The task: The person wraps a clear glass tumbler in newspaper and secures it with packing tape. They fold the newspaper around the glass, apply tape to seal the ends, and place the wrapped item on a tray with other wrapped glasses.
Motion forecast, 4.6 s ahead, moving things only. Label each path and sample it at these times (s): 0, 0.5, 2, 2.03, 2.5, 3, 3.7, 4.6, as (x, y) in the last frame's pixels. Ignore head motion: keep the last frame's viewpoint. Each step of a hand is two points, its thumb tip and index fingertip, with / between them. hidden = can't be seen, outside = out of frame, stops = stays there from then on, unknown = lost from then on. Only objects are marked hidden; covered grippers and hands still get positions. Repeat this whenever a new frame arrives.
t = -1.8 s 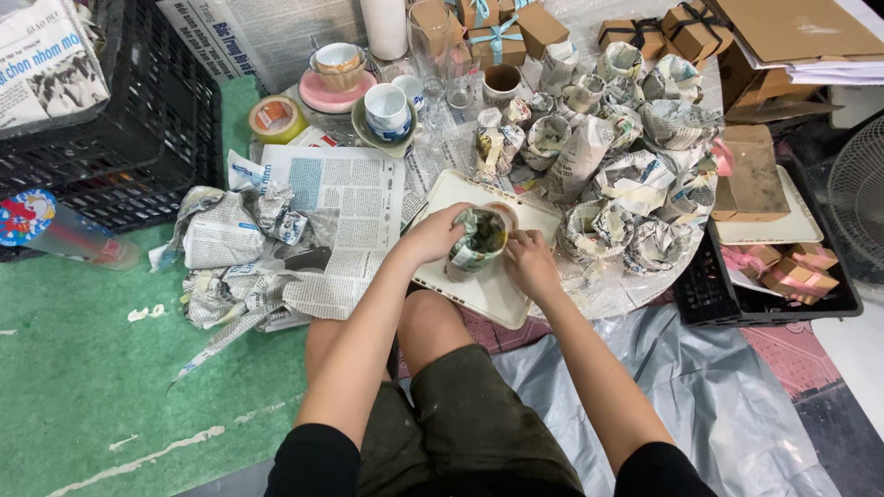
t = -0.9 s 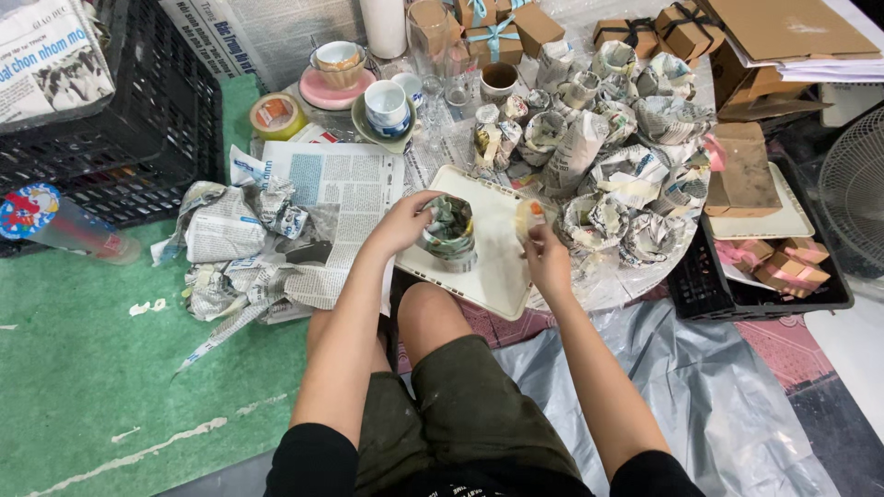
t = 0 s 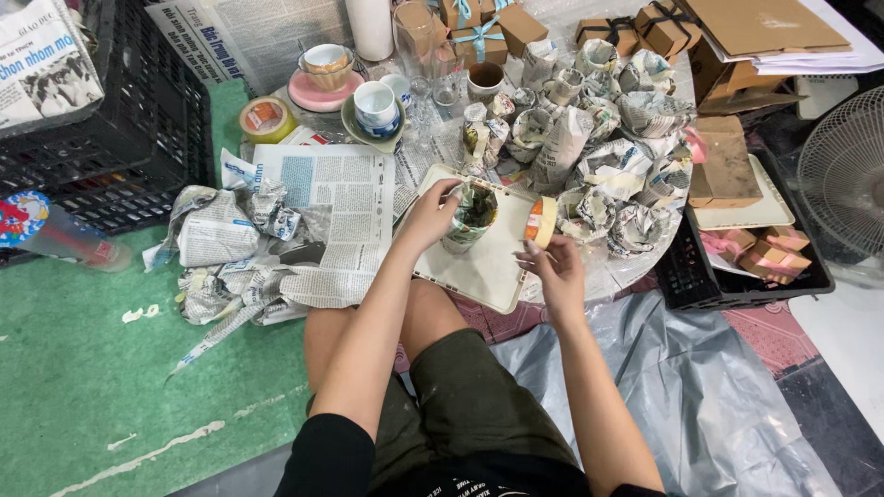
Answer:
cream tape roll with orange core: (541, 222) (525, 219) (538, 265) (532, 266) (450, 301) (452, 354) (459, 379) (502, 234)
torn strip of cream tape: hidden hidden hidden hidden hidden hidden (341, 251) (444, 244)
left hand: (458, 196)/(457, 182) (461, 231)/(445, 199) (468, 261)/(460, 267) (471, 259)/(459, 261) (444, 276)/(428, 253) (436, 307)/(405, 280) (376, 250)/(336, 253) (458, 275)/(429, 200)
right hand: (533, 247)/(539, 240) (518, 251)/(525, 240) (511, 296)/(527, 259) (502, 303)/(517, 264) (494, 299)/(496, 264) (442, 318)/(442, 302) (449, 344)/(453, 340) (501, 203)/(522, 169)

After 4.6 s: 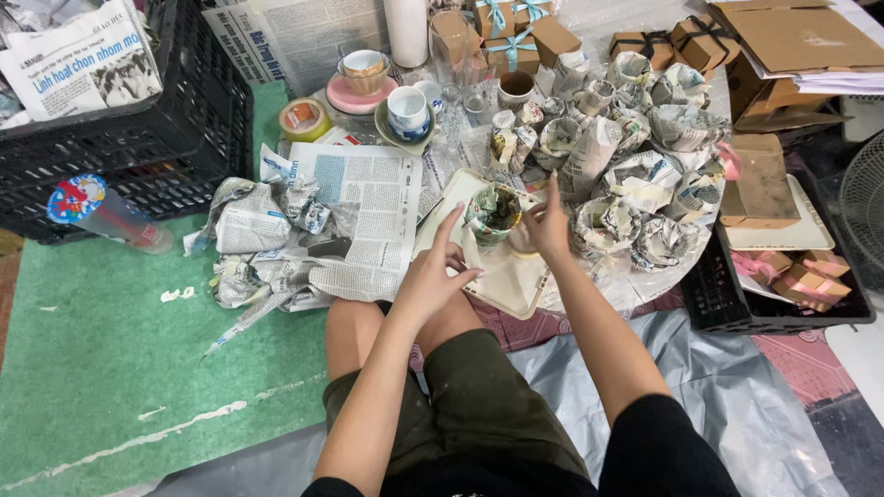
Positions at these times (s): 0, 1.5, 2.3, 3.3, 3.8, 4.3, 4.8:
newspaper-wrapped glass tumbler: (492, 218) (492, 218) (494, 226) (497, 221) (464, 223) (482, 257) (510, 223)
left hand: (481, 277)/(458, 204) (461, 200)/(438, 184) (485, 217)/(475, 215) (474, 197)/(477, 199) (442, 212)/(446, 201) (452, 249)/(459, 230) (459, 219)/(473, 211)
right hand: (527, 213)/(549, 181) (536, 191)/(532, 182) (500, 216)/(500, 207) (513, 211)/(507, 198) (542, 197)/(542, 196) (525, 225)/(519, 221) (538, 203)/(560, 181)

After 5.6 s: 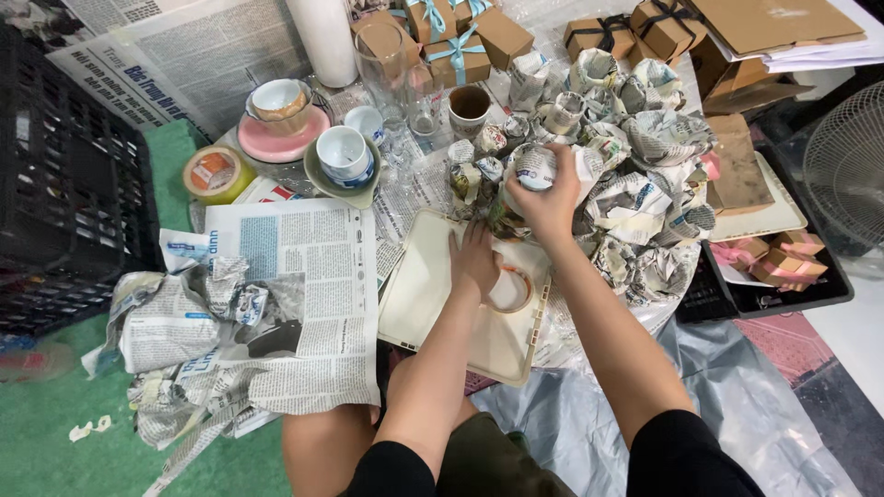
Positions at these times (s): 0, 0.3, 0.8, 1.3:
right hand: (513, 174)/(543, 147) (510, 166)/(542, 143) (509, 164)/(539, 141) (491, 176)/(541, 134)

